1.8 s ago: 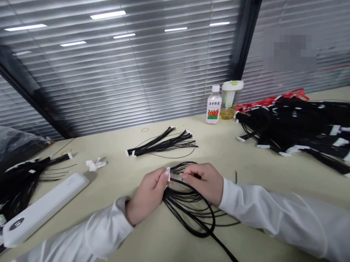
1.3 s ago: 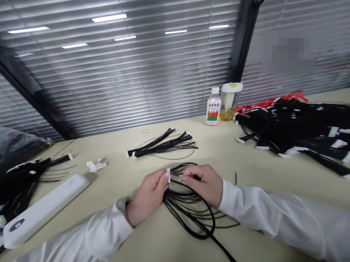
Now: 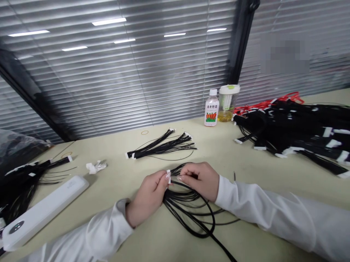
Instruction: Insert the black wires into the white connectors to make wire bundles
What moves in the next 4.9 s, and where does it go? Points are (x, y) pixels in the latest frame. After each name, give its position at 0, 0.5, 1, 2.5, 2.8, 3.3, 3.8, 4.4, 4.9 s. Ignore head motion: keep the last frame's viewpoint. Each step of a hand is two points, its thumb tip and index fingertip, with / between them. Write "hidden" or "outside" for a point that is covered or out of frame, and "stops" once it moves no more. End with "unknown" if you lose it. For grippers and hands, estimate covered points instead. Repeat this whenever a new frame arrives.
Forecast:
looped black wire bundle with white connectors: (188, 203) (182, 201) (183, 195) (185, 195) (186, 197) (186, 202) stops
left hand: (170, 174)/(167, 189) (165, 169)/(164, 183) (164, 169)/(164, 182) (167, 171)/(166, 185) stops
right hand: (180, 178)/(183, 181) (181, 195)/(201, 199) unknown

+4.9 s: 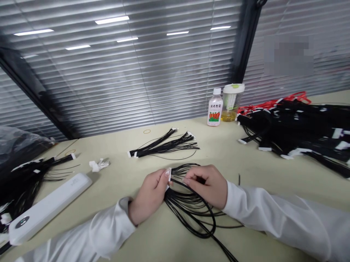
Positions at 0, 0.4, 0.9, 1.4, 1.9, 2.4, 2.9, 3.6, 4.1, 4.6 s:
looped black wire bundle with white connectors: (189, 202) (189, 202) (190, 204) (189, 203) (185, 199) (185, 195) (186, 195) (188, 195) (189, 198) (189, 202)
right hand: (185, 181)/(188, 188) (186, 180)/(188, 187) (184, 180)/(185, 186) (181, 192)/(184, 178) (183, 200)/(192, 207) (179, 202)/(182, 205) (183, 198)/(185, 203) (204, 154)/(197, 151) (190, 167)/(188, 167) (184, 177)/(192, 188)

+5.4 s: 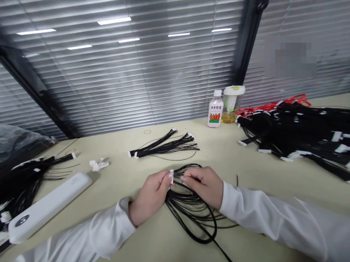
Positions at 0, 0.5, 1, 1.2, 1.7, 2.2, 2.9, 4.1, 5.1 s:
looped black wire bundle with white connectors: (190, 205) (189, 200) (181, 194) (183, 193) (184, 193) (185, 193) (186, 193) (183, 191) (184, 190)
left hand: (173, 173)/(170, 188) (172, 171)/(169, 186) (163, 164)/(163, 179) (164, 166)/(164, 180) (165, 167)/(166, 181) (166, 167)/(167, 181) (168, 168)/(167, 182) (158, 167)/(162, 179) (163, 166)/(163, 179)
right hand: (183, 178)/(188, 189) (182, 184)/(185, 179) (185, 199)/(198, 205) (183, 198)/(193, 208) (181, 197)/(187, 208) (180, 201)/(184, 208) (186, 198)/(186, 202) (175, 206)/(173, 206) (182, 194)/(182, 197)

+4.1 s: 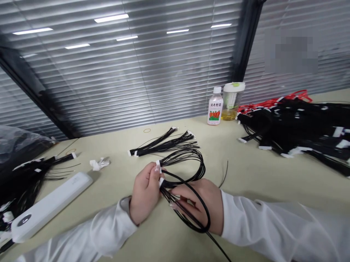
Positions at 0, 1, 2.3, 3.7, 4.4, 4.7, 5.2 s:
looped black wire bundle with white connectors: (183, 189) (184, 188) (190, 209) (189, 210) (189, 209) (190, 210) (191, 212)
left hand: (158, 165)/(161, 177) (162, 165)/(163, 178) (167, 174)/(168, 191) (168, 174)/(169, 192) (167, 174)/(170, 192) (170, 176)/(171, 193) (171, 177)/(173, 193)
right hand: (175, 204)/(173, 204) (181, 192)/(182, 195) (183, 186)/(188, 194) (184, 189)/(187, 196) (182, 189)/(184, 195) (182, 185)/(181, 190) (182, 183)/(182, 190)

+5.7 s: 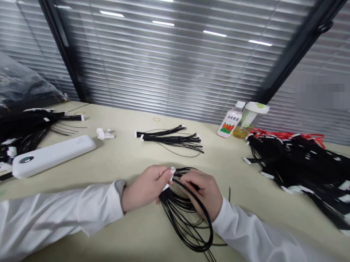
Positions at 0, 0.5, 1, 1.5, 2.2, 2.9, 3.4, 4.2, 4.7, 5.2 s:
looped black wire bundle with white connectors: (185, 209) (184, 211) (184, 205) (180, 188) (181, 188) (182, 188) (181, 188) (182, 187) (183, 192) (182, 204)
left hand: (176, 171)/(170, 186) (177, 172)/(169, 188) (174, 166)/(170, 182) (168, 156)/(165, 171) (169, 159)/(165, 172) (169, 158)/(165, 172) (169, 158)/(165, 172) (168, 157)/(166, 172) (171, 161)/(167, 176) (174, 167)/(169, 181)
right hand: (182, 181)/(181, 189) (183, 187)/(174, 187) (184, 184)/(181, 176) (181, 191)/(192, 205) (172, 198)/(170, 195) (174, 193)/(175, 187) (172, 201)/(181, 208) (205, 169)/(204, 171) (216, 153)/(219, 136) (182, 175)/(188, 187)

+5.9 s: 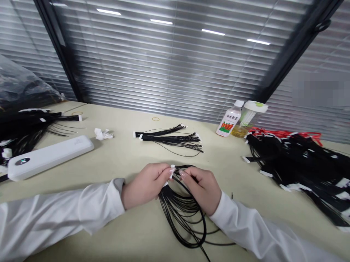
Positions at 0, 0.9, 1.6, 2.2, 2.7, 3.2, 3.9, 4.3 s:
looped black wire bundle with white connectors: (183, 205) (183, 208) (182, 194) (179, 183) (183, 177) (184, 178) (184, 179) (182, 174)
left hand: (175, 169)/(168, 183) (175, 171)/(167, 183) (172, 162)/(168, 176) (165, 154)/(162, 168) (168, 155)/(165, 168) (166, 154)/(163, 169) (164, 156)/(161, 170) (162, 151)/(160, 166)
right hand: (182, 172)/(187, 186) (180, 176)/(184, 188) (183, 171)/(185, 173) (181, 191)/(197, 206) (178, 186)/(169, 191) (175, 190)/(168, 195) (174, 186)/(175, 201) (204, 169)/(203, 176)

